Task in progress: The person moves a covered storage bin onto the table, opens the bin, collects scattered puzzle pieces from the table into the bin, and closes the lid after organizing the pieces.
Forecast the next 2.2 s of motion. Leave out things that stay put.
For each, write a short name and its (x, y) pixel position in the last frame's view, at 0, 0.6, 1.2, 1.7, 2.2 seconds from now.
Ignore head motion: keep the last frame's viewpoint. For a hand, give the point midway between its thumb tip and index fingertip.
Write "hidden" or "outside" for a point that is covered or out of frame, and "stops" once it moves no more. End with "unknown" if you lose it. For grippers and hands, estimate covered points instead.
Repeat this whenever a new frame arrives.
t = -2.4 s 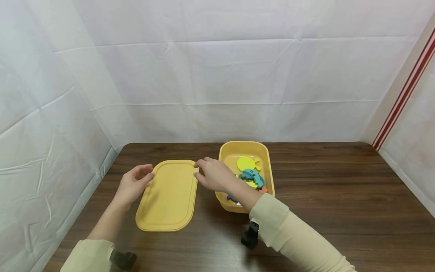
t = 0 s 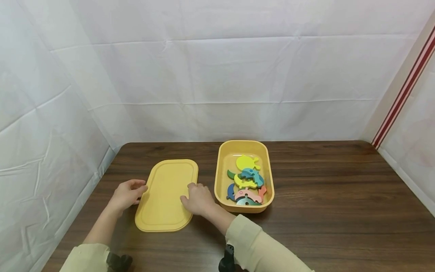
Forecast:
yellow plastic bin lid: (169, 193) (167, 194) (163, 194) (160, 189) (160, 184)
left hand: (146, 181) (145, 183) (141, 186) (136, 182) (137, 176)
right hand: (184, 188) (184, 185) (184, 183) (183, 177) (186, 171)

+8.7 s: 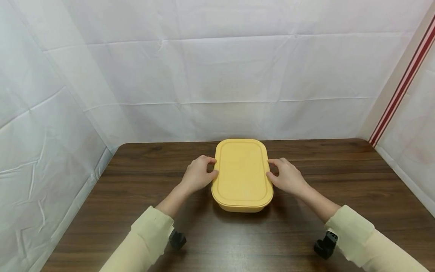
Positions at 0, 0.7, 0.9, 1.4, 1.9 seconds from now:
left hand: (213, 165) (214, 174) (214, 174) (214, 172) (218, 164)

